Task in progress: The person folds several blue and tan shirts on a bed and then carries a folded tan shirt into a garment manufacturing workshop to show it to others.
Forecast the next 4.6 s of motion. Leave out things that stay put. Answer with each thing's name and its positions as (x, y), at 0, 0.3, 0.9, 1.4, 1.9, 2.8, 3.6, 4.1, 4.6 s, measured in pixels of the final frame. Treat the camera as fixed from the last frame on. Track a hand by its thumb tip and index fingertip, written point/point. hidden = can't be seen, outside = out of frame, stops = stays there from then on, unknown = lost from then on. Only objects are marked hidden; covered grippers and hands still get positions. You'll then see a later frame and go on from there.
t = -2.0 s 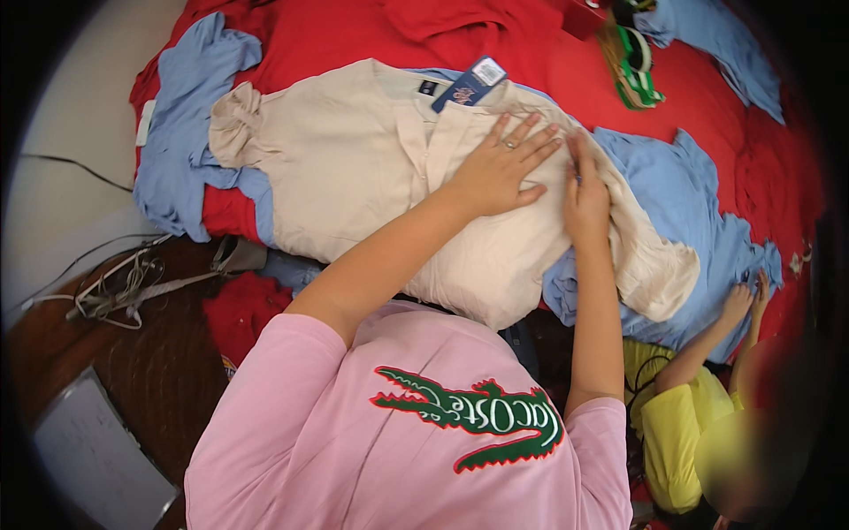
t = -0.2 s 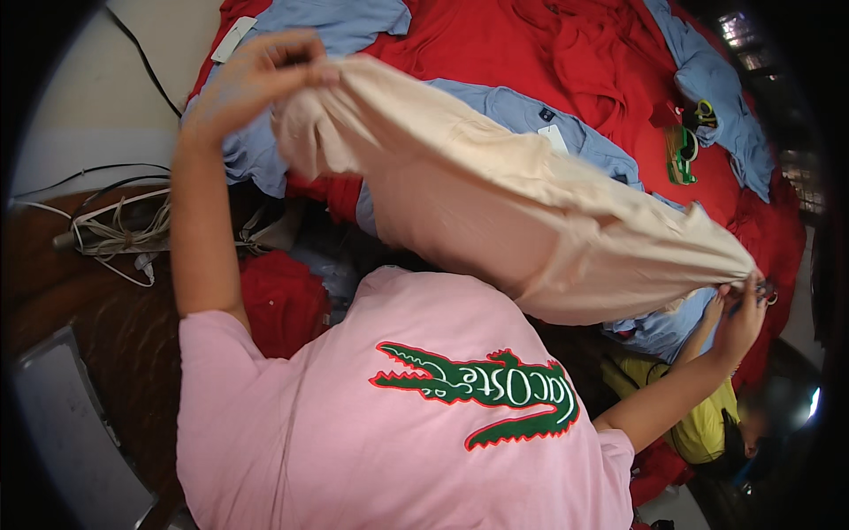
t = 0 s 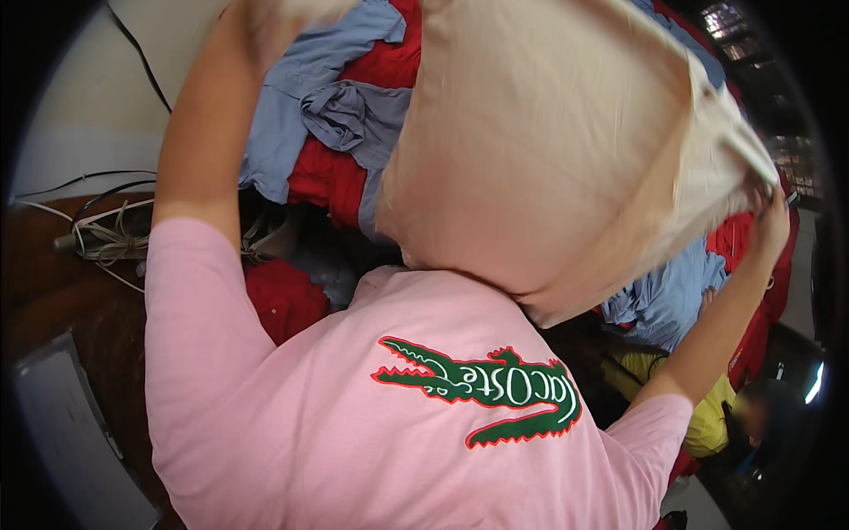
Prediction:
tan shirt: (557, 146) (528, 133) (542, 108) (615, 77) (553, 84) (502, 153) stops
thread snips with blue handle: (732, 228) (673, 157) (539, 171) (693, 224) (803, 299) hidden (562, 184) (585, 151) (606, 120)
left hand: outside (444, 29)/(446, 17) (484, 192)/(494, 181) outside unknown
right hand: (771, 188)/(767, 175) (660, 154)/(654, 135) (534, 170)/(536, 153) unknown

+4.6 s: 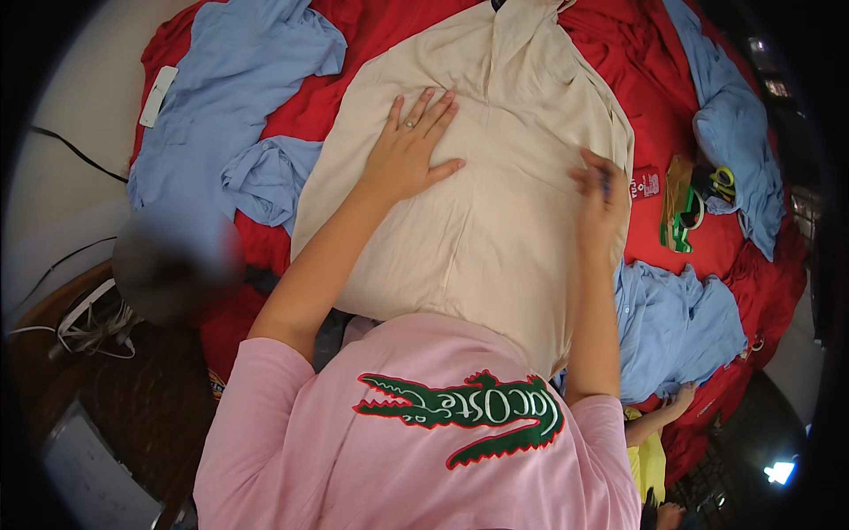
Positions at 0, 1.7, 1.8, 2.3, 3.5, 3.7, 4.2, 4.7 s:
tan shirt: (484, 192) (486, 187) (482, 177) (500, 194) (505, 275) (525, 266) (515, 250) (538, 218)
thread snips with blue handle: (606, 185) (583, 17) (596, 2) hidden (670, 451) (646, 463) (636, 441) (600, 422)
left hand: (463, 159)/(460, 107) (559, 111)/(577, 93) (545, 49)/(546, 1) unknown
right hand: (595, 180)/(594, 162) (571, 15)/(574, 1) (572, 1)/outside (736, 103)/(725, 99) (670, 440)/(665, 407) (638, 454)/(646, 421) (635, 433)/(635, 411) (597, 412)/(589, 398)

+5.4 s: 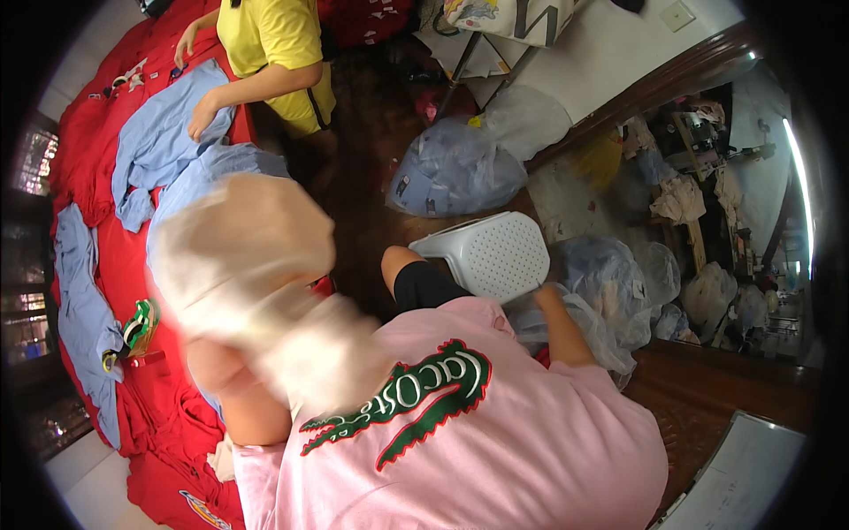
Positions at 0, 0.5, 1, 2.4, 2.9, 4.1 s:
tan shirt: (272, 291) (396, 187) (441, 76) (651, 131) (713, 167) (758, 219)
white plastic stool: (494, 257) (531, 184) (551, 187) hidden hidden hidden
left hand: (228, 322)/(256, 259) (385, 126)/(417, 129) (420, 23)/(434, 34) (653, 119)/(645, 126) (717, 156)/(715, 166) (759, 218)/(759, 223)
right hand: (535, 295)/(538, 294) (467, 234)/(467, 238) (503, 249)/(507, 242) (595, 251)/(589, 252) (618, 277)/(612, 277) (674, 288)/(670, 287)

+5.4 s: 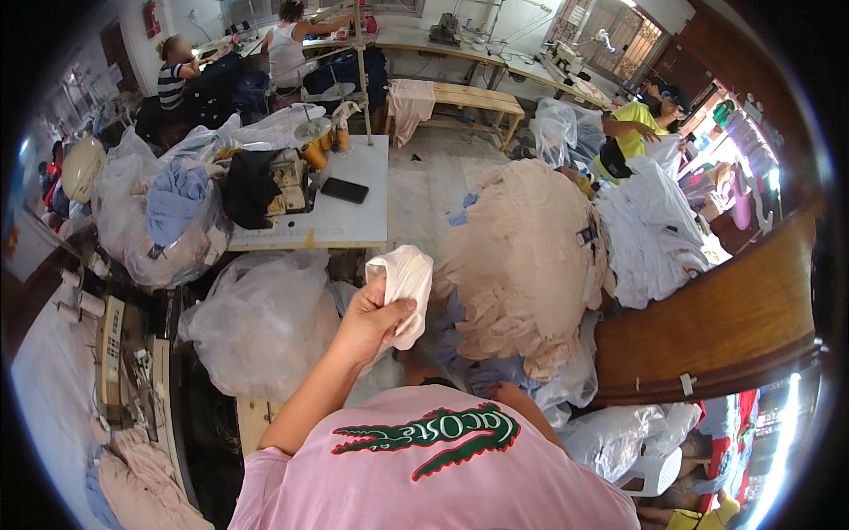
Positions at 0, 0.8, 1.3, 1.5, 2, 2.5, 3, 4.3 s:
tan shirt: (405, 294) (472, 80) (476, 62) (477, 49) (500, 49) (540, 58) (578, 66) (603, 89)
left hand: (407, 303)/(410, 278) (482, 55)/(482, 47) (478, 49)/(478, 44) (479, 43)/(479, 38) (517, 39)/(518, 43) (558, 45)/(558, 48) (594, 63)/(598, 63) (620, 88)/(623, 87)
right hand: (495, 386)/(491, 382) (520, 210)/(516, 207) (519, 172)/(513, 177) (513, 177)/(505, 183) (497, 181)/(492, 185) (541, 145)/(540, 148) (551, 135)/(550, 138) (541, 121)/(540, 125)

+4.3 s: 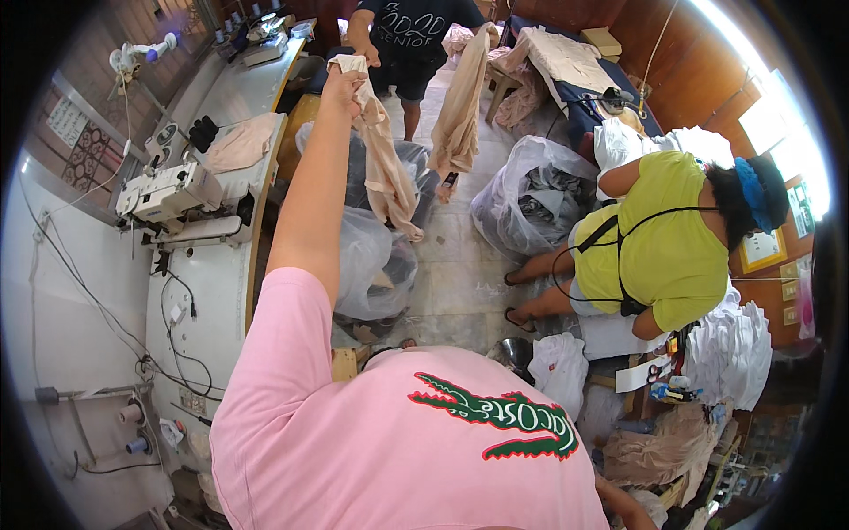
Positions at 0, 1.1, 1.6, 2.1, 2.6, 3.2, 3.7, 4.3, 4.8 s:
tan shirt: (382, 152) (335, 96) (335, 96) (335, 96) (335, 96) (335, 96) hidden hidden hidden
tan shirt: (459, 109) (459, 109) (365, 126) (310, 265) (317, 344) (507, 394) (562, 519) outside outside
thread snips with blue handle: hidden (456, 122) (401, 135) (318, 164) (389, 270) (456, 365) (497, 488) outside outside
left hand: (363, 73)/(352, 56) (374, 312)/(374, 310) (390, 252)/(365, 250) (275, 302)/(286, 279) (273, 327)/(284, 303) (492, 406)/(484, 400) (548, 529)/(535, 526) outside outside
right hand: (541, 419)/(539, 417) (437, 123)/(446, 111) (346, 138)/(352, 148) (285, 169)/(293, 182) (341, 298)/(319, 294) (469, 363)/(464, 362) (560, 482)/(539, 503) outside outside

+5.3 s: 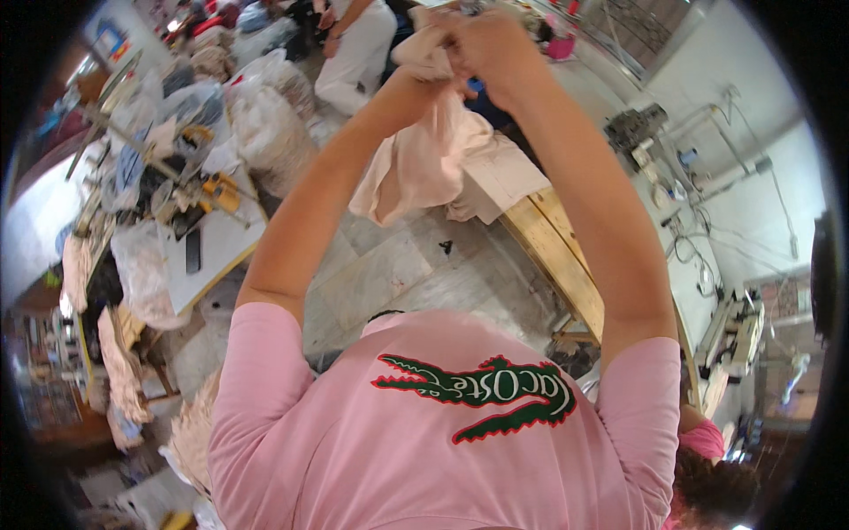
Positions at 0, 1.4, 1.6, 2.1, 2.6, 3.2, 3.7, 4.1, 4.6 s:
tan shirt: (424, 146) (682, 240) (698, 258) (716, 293) (705, 303) (732, 336) (718, 371) (701, 401) (696, 357)
thread snips with blue handle: hidden (696, 319) (704, 335) (720, 328) (711, 356) (680, 374) (698, 410) (675, 455) hidden
left hand: (466, 73)/(468, 70) (697, 121)/(704, 135) (708, 161)/(712, 171) (710, 303)/(725, 295) (738, 307)/(733, 319) (783, 337)/(780, 355) (785, 388)/(781, 408) (780, 406)/(770, 427) (777, 286)/(787, 311)
right hand: (458, 56)/(456, 41) (705, 303)/(699, 300) (719, 328)/(716, 320) (738, 331)/(737, 324) (728, 357)/(725, 352) (697, 371)/(701, 380) (714, 395)/(712, 390) (692, 440)/(690, 435) (526, 393)/(527, 391)

